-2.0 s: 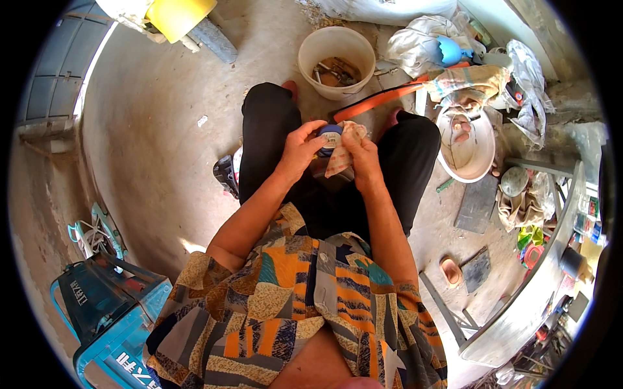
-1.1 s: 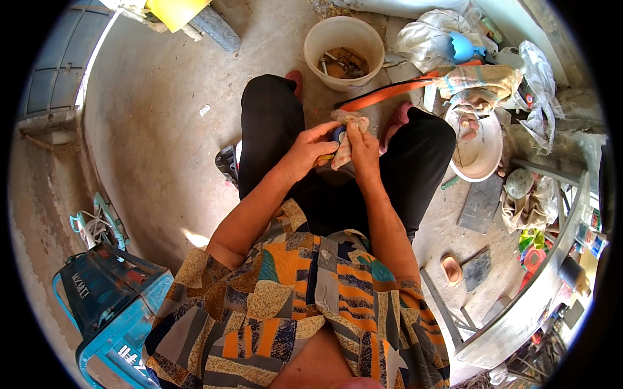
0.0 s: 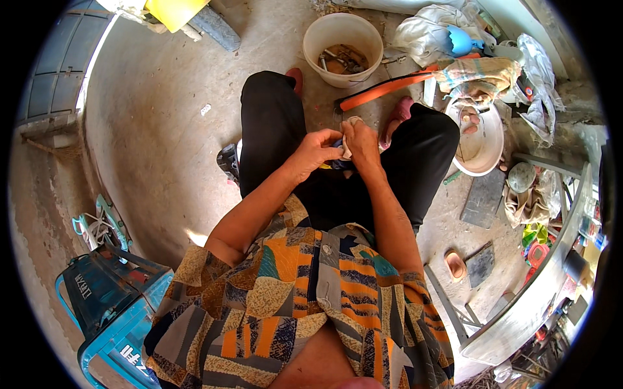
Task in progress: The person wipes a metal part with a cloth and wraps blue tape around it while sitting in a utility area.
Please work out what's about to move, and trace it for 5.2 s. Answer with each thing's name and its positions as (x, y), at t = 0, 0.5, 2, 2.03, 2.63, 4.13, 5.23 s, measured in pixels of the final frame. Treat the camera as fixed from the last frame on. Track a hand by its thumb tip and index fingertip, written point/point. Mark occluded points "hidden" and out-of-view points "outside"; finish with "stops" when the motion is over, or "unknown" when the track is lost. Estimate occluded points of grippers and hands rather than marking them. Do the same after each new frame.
blue tape measure with yellow strap: (339, 152) (334, 131) (326, 134) (326, 134) (330, 129) (331, 134) (319, 131)
stained beige cloth rag: (349, 131) (355, 121) (346, 119) (346, 120) (351, 125) (341, 109) (346, 122)
left hand: (343, 150)/(346, 136) (330, 133)/(331, 115) (320, 120)/(329, 117) (321, 121)/(329, 118) (322, 120)/(335, 122) (329, 130)/(341, 124) (308, 110)/(333, 115)
right hand: (347, 122)/(350, 127) (361, 114)/(348, 115) (334, 134)/(338, 116) (334, 133)/(339, 116) (346, 121)/(347, 112) (343, 123)/(339, 116) (334, 143)/(333, 133)

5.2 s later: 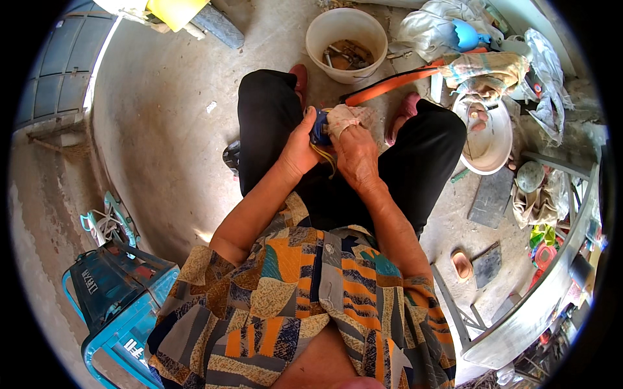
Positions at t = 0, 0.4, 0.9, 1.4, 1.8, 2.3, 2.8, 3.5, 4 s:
blue tape measure with yellow strap: (321, 128) (321, 129) (326, 126) (334, 127) (335, 131) (318, 119) (330, 128) (335, 142) (328, 123)
left hand: (310, 107)/(335, 112) (312, 107)/(335, 111) (315, 110)/(329, 109) (325, 118)/(331, 109) (332, 127)/(337, 124) (313, 115)/(321, 113) (324, 124)/(330, 122) (331, 135)/(337, 130) (323, 123)/(330, 116)
right hand: (336, 140)/(334, 130) (331, 138)/(335, 134) (338, 123)/(337, 117) (348, 125)/(344, 115) (349, 125)/(345, 113) (340, 142)/(333, 126) (349, 134)/(340, 114) (349, 135)/(337, 122) (354, 138)/(343, 119)

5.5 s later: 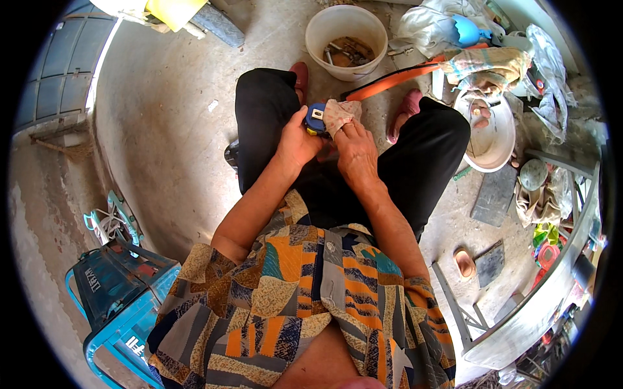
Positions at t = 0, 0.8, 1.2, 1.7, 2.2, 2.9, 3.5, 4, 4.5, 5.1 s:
blue tape measure with yellow strap: (316, 119) (321, 120) (319, 120) (322, 125) (314, 133) (316, 133) (321, 137) (319, 130) (321, 134) (315, 125)
stained beige cloth rag: (341, 115) (344, 121) (342, 122) (350, 119) (328, 117) (335, 123) (335, 124) (340, 123) (338, 123) (335, 132)
left hand: (305, 107)/(327, 105) (312, 111)/(322, 104) (310, 109)/(322, 104) (308, 108)/(326, 111) (304, 108)/(323, 120) (321, 134)/(322, 124) (326, 145)/(326, 131) (319, 132)/(315, 117) (319, 131)/(319, 120) (315, 126)/(317, 116)
right hand: (338, 143)/(333, 125) (334, 152)/(330, 133) (334, 150)/(327, 135) (355, 139)/(345, 122) (341, 143)/(326, 127) (347, 137)/(335, 123) (346, 138)/(331, 128) (349, 136)/(335, 122) (349, 139)/(333, 124) (348, 142)/(329, 126)

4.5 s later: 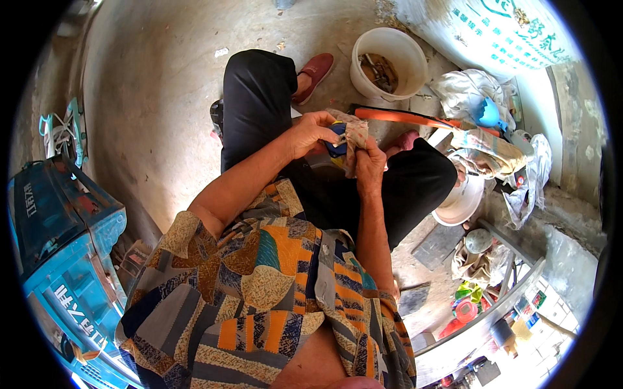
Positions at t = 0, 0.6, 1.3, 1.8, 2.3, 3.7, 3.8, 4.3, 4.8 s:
stained beige cloth rag: (355, 136) (347, 142) (354, 139) (356, 139) (353, 128) (351, 140) (353, 141) (354, 150) (355, 150)
left hand: (338, 136)/(339, 124) (335, 129)/(338, 120) (334, 129)/(340, 115) (341, 142)/(347, 126) (340, 139)/(340, 130) (341, 145)/(348, 137) (341, 146)/(348, 138) (337, 138)/(347, 125) (340, 144)/(348, 130)
right hand: (358, 154)/(351, 135) (354, 156)/(346, 134) (358, 142)/(352, 133) (352, 139)/(356, 133) (351, 140)/(353, 132) (354, 132)/(349, 128) (356, 133)/(350, 130) (357, 136)/(348, 133) (356, 138)/(349, 137)

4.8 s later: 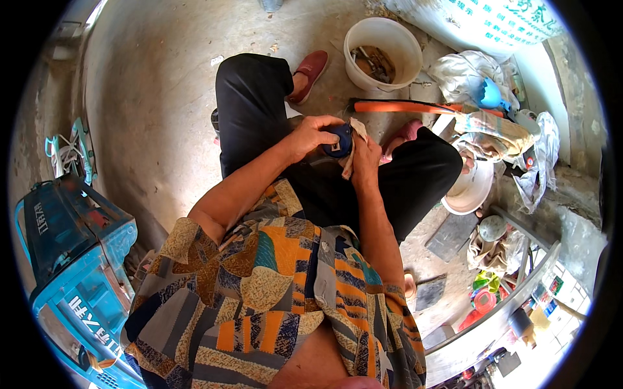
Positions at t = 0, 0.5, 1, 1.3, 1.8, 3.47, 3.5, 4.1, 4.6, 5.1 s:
stained beige cloth rag: (354, 143) (356, 141) (355, 140) (357, 141) (351, 137) (361, 121) (362, 121) (345, 120) stops
left hand: (338, 138)/(346, 124) (338, 136)/(346, 124) (343, 153)/(345, 124) (343, 154)/(344, 122) (345, 153)/(348, 117) (339, 126)/(349, 133) (338, 125)/(348, 133) (331, 124)/(342, 134) (329, 122)/(341, 131) (339, 133)/(348, 145)
right hand: (355, 131)/(347, 130) (358, 128)/(349, 126) (356, 130)/(348, 126) (365, 127)/(357, 123) (350, 128)/(335, 132) (372, 126)/(360, 119) (375, 126)/(363, 118) (343, 132)/(342, 123) (345, 126)/(340, 123) (353, 125)/(346, 121)

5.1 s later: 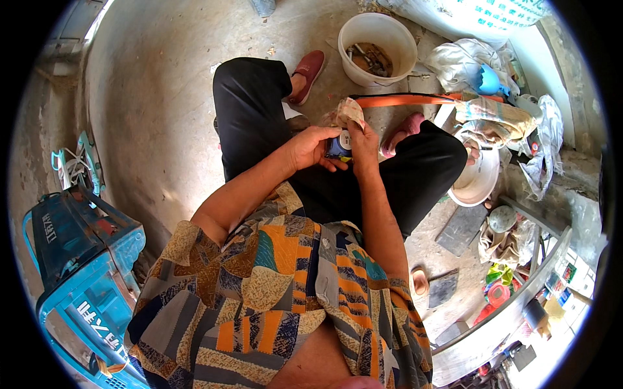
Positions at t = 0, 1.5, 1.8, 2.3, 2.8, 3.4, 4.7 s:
blue tape measure with yellow strap: (340, 145) (339, 146) (341, 151) (344, 147) (342, 148) (340, 149) (346, 130)
stained beige cloth rag: (348, 115) (353, 116) (352, 117) (354, 115) (354, 110) (345, 113) (380, 118)
left hand: (337, 129)/(348, 140) (341, 136)/(348, 143) (344, 143)/(349, 147) (347, 141)/(349, 144) (394, 178)/(394, 162) (440, 305)/(463, 311) (346, 125)/(347, 122)
right hand: (351, 120)/(344, 117) (355, 117)/(349, 119) (357, 117)/(349, 116) (359, 116)/(352, 115) (355, 119)/(350, 114) (352, 118)/(346, 116) (385, 119)/(382, 110)

